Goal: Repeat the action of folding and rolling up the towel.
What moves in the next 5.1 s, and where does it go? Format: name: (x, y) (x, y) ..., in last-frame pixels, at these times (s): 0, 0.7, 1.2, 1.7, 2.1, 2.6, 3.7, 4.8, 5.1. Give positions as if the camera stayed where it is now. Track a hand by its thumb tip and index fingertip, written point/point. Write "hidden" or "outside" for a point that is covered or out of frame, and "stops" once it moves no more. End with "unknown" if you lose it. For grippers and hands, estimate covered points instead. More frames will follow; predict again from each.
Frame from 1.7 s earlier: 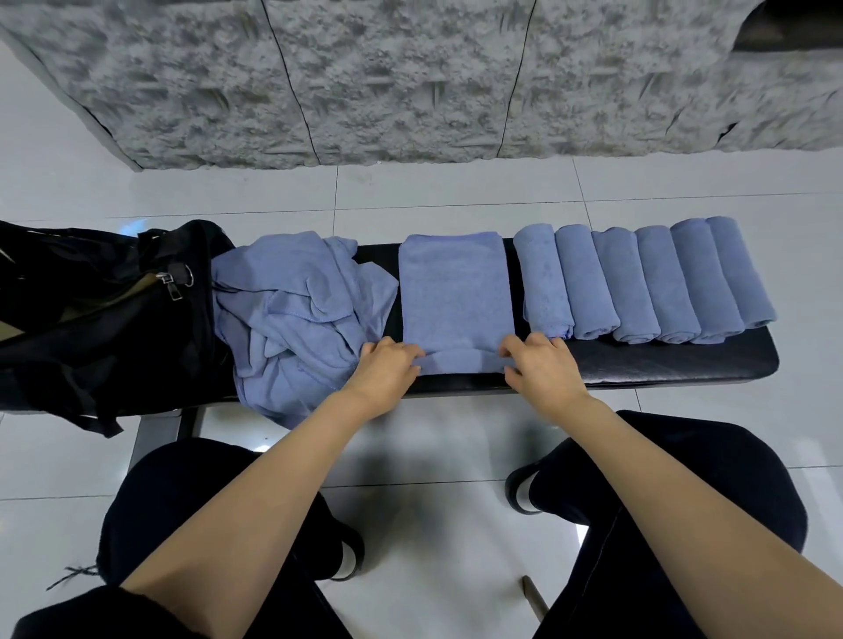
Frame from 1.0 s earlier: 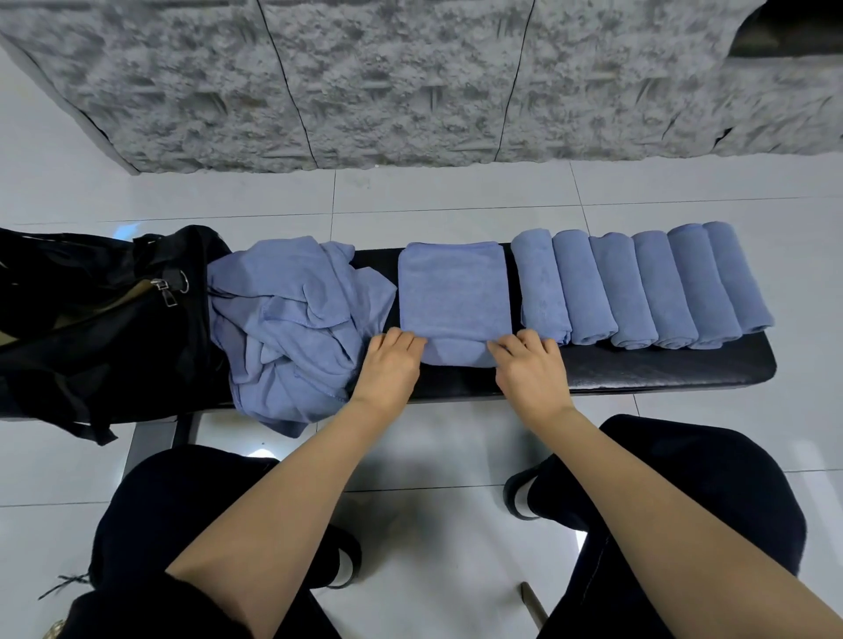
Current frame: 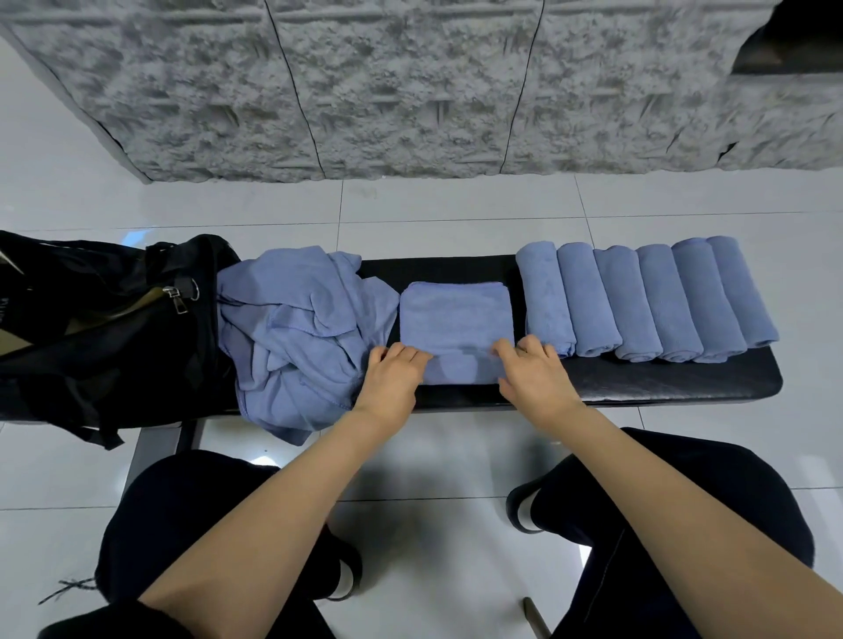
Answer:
blue towel: (457, 333) (459, 340) (454, 358) (463, 323) (484, 301) (511, 284) (513, 291) (516, 297) (524, 298)
left hand: (407, 385)/(430, 355) (411, 396)/(429, 361) (421, 357)/(420, 360) (480, 373)/(477, 321) (528, 328)/(534, 298) (537, 282)/(511, 251) (515, 334)/(528, 303) (529, 292)/(490, 256) (525, 282)/(520, 258)
right hand: (515, 382)/(503, 360) (524, 396)/(502, 368) (497, 397)/(478, 370) (481, 353)/(486, 348) (498, 373)/(506, 339) (550, 309)/(556, 298) (527, 330)/(512, 316) (544, 297)/(553, 299) (546, 299)/(551, 301)

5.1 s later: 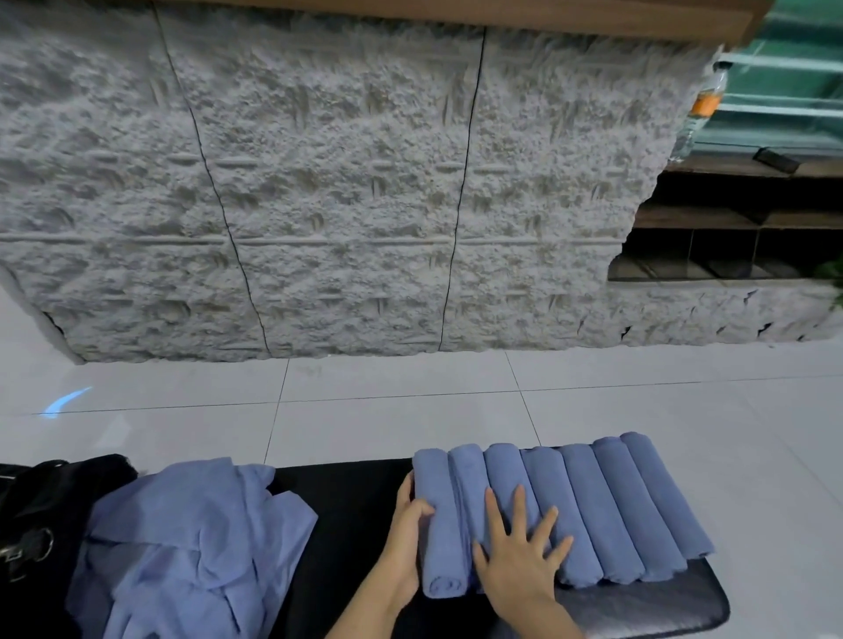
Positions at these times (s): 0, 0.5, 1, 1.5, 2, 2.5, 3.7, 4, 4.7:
blue towel: hidden hidden hidden hidden (183, 534) (168, 558) (218, 495) (144, 427) (3, 528)
left hand: (439, 505)/(437, 470) (457, 512)/(434, 470) (458, 499)/(435, 459) (451, 517)/(438, 476) (231, 575)/(233, 526) (220, 483)/(229, 484) (131, 149)/outside outside (127, 170)/outside
right hand: (467, 516)/(478, 510) (473, 514)/(487, 506) (476, 516)/(492, 503) (465, 520)/(479, 529) (307, 629)/(318, 546) (230, 500)/(228, 458) (315, 409)/(328, 426) (349, 449)/(351, 470) (112, 342)/(159, 361)

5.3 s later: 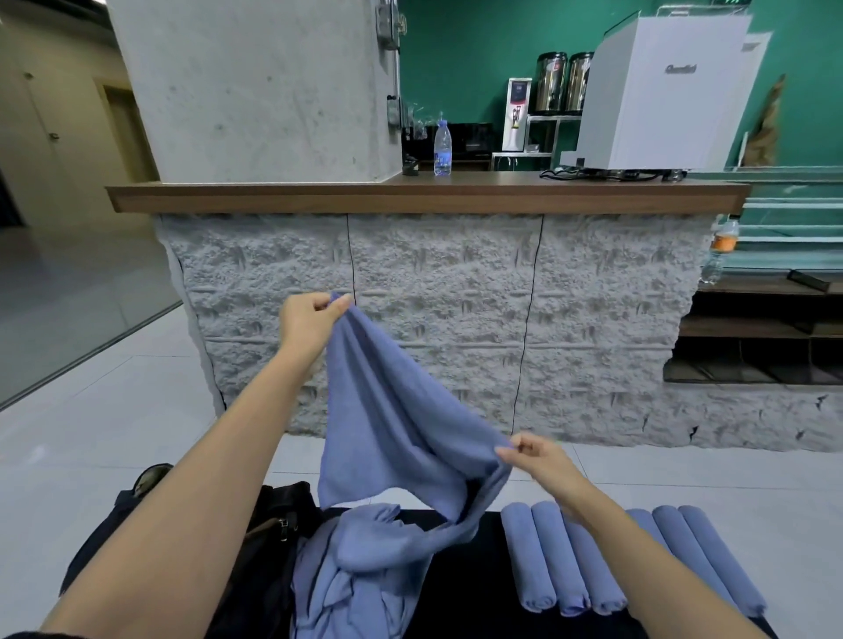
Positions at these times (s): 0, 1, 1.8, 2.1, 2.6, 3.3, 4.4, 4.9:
blue towel: (402, 428) (458, 473) (485, 485) (489, 456) (500, 538) (469, 461) (422, 463) (472, 427)
left hand: (348, 297)/(325, 314) (390, 358)/(397, 358) (447, 398)/(453, 397) (445, 385)/(434, 380) (477, 388)/(486, 387) (453, 345)/(467, 353) (328, 347)/(337, 358) (345, 357)/(345, 365)
right hand: (491, 447)/(508, 463) (543, 459)/(557, 468) (560, 431)/(576, 439) (578, 374)/(573, 398) (486, 393)/(490, 401) (482, 407)/(485, 396) (542, 465)/(559, 452) (578, 385)/(589, 396)

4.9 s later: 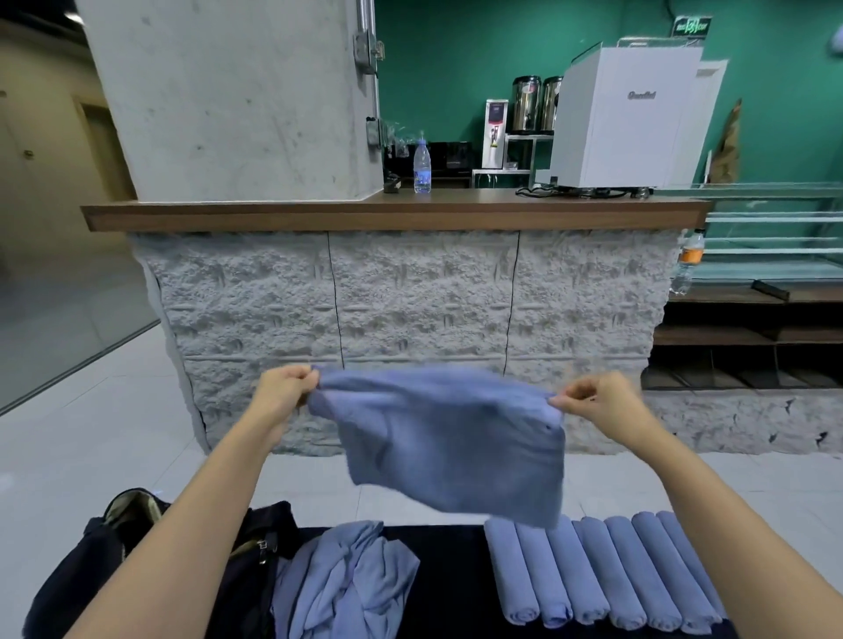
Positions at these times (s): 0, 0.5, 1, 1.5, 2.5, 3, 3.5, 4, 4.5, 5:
blue towel: (448, 439) (435, 475) (446, 477) (441, 498) (453, 527) (437, 479) (440, 581) (443, 580) (443, 579) (446, 585)
left hand: (322, 373)/(322, 381) (322, 388)/(325, 398) (442, 389)/(451, 391) (440, 400)/(449, 389) (403, 433)/(408, 422) (394, 443)/(396, 436) outside (398, 636)/(401, 631) outside outside
right hand: (549, 395)/(559, 406) (573, 417)/(579, 424) (465, 392)/(473, 402) (496, 410)/(489, 388) (511, 446)/(503, 419) (487, 437)/(490, 436) outside outside/(499, 633) outside outside

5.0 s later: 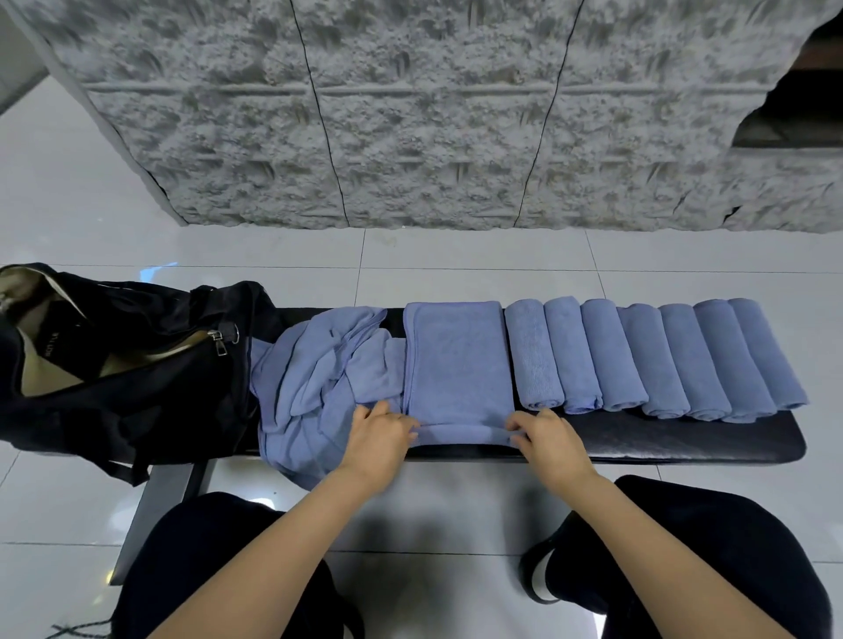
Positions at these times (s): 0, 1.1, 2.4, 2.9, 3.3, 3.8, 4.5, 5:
blue towel: (457, 374) (460, 380) (462, 392) (465, 408) (467, 398) (476, 356) (490, 355) (489, 356)
left hand: (410, 443)/(408, 445) (415, 410)/(415, 411) (429, 455)/(429, 416) (429, 412)/(438, 396) (434, 378)/(449, 351) (517, 377)/(509, 338) (528, 336)/(495, 308) (530, 337)/(496, 311)
right hand: (516, 436)/(512, 429) (529, 445)/(519, 434) (506, 446)/(503, 413) (511, 429)/(503, 409) (516, 461)/(504, 411) (492, 402)/(501, 372) (551, 357)/(566, 343) (550, 356)/(567, 339)

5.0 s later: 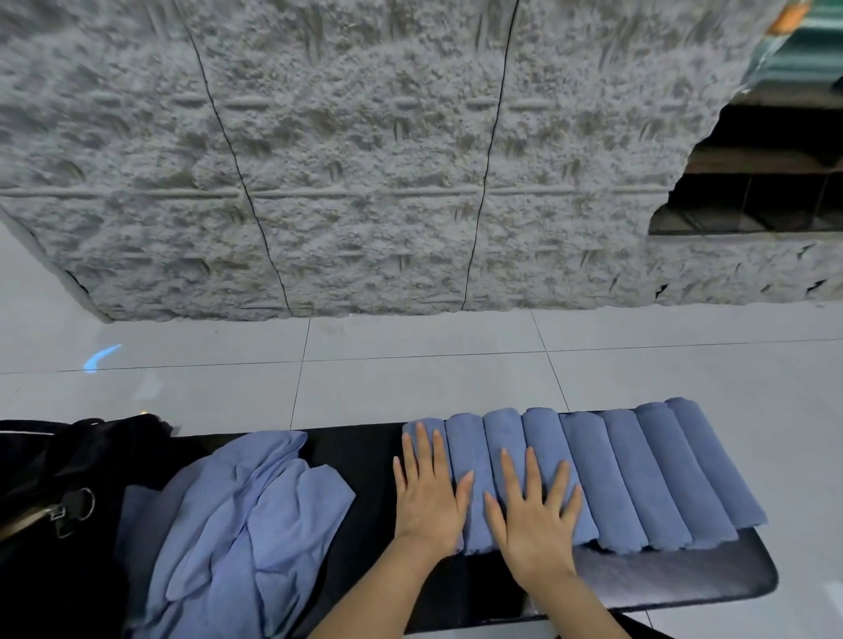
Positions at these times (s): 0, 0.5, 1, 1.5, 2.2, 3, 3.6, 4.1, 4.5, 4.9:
blue towel: (244, 527) (244, 527) (269, 523) (268, 523) (243, 522) (304, 481) (385, 474) (400, 453) (444, 452) (427, 520)
left hand: (466, 463)/(429, 430) (453, 614)/(442, 536) (246, 516)/(244, 496) (230, 468)/(224, 486) (233, 445)/(218, 428) outside (292, 406)/(322, 380) (230, 337)/(273, 319) (333, 349)/(385, 346) (345, 473)/(319, 472)
right hand: (489, 485)/(508, 458) (497, 497)/(514, 444) (399, 519)/(405, 472) (316, 500)/(302, 471) (248, 409)/(234, 409) (350, 523)/(417, 530) (295, 355)/(268, 365) (622, 432)/(635, 454) (504, 394)/(493, 420) (515, 319)/(534, 341)

